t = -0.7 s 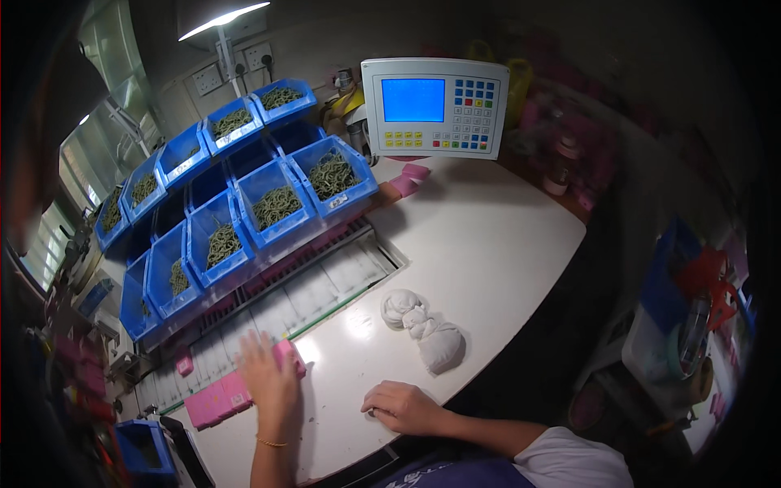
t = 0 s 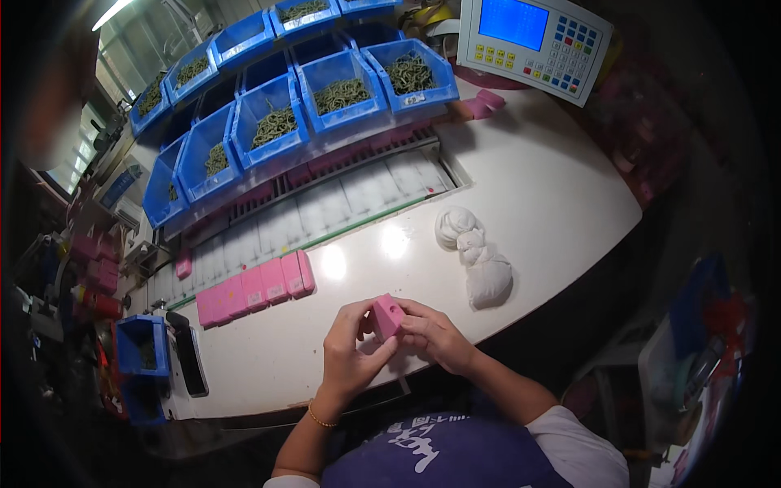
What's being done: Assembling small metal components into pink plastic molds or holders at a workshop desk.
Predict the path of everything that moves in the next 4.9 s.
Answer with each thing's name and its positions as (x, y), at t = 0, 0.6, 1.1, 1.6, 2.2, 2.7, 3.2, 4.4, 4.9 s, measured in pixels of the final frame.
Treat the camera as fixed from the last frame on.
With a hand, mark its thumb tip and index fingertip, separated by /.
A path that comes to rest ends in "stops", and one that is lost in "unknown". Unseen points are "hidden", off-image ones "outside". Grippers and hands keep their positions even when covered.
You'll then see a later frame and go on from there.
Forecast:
pink rubber mold: (386, 317) (393, 335) (393, 334) (375, 356) (385, 362) (399, 360) (399, 374) (386, 387) (383, 393)
small olive-green loop piece with stem: hidden hidden (396, 320) (370, 345) (380, 357) (414, 310) (392, 340) (383, 347) (376, 354)
left hand: (395, 337)/(377, 302) (402, 348)/(381, 314) (408, 367)/(380, 339) (336, 326)/(380, 320) (347, 332)/(385, 342) (392, 343)/(404, 330) (400, 344)/(409, 336) (390, 355)/(397, 362) (384, 361)/(392, 366)
right hand: (403, 317)/(387, 297) (408, 324)/(393, 315) (408, 300)/(395, 300) (375, 338)/(371, 307) (394, 359)/(391, 354) (428, 321)/(437, 313) (411, 348)/(417, 341) (412, 383)/(419, 382) (408, 383)/(408, 377)

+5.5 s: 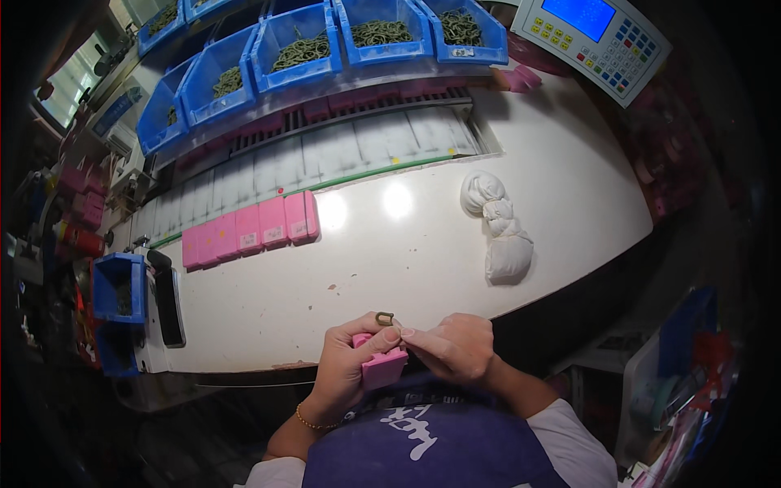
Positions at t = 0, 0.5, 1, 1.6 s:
small olive-green loop piece with stem: (386, 318) (387, 319) (401, 313) (398, 315)
right hand: (408, 341)/(407, 331) (411, 339)/(410, 329) (418, 322)/(429, 316) (417, 326)/(427, 316)

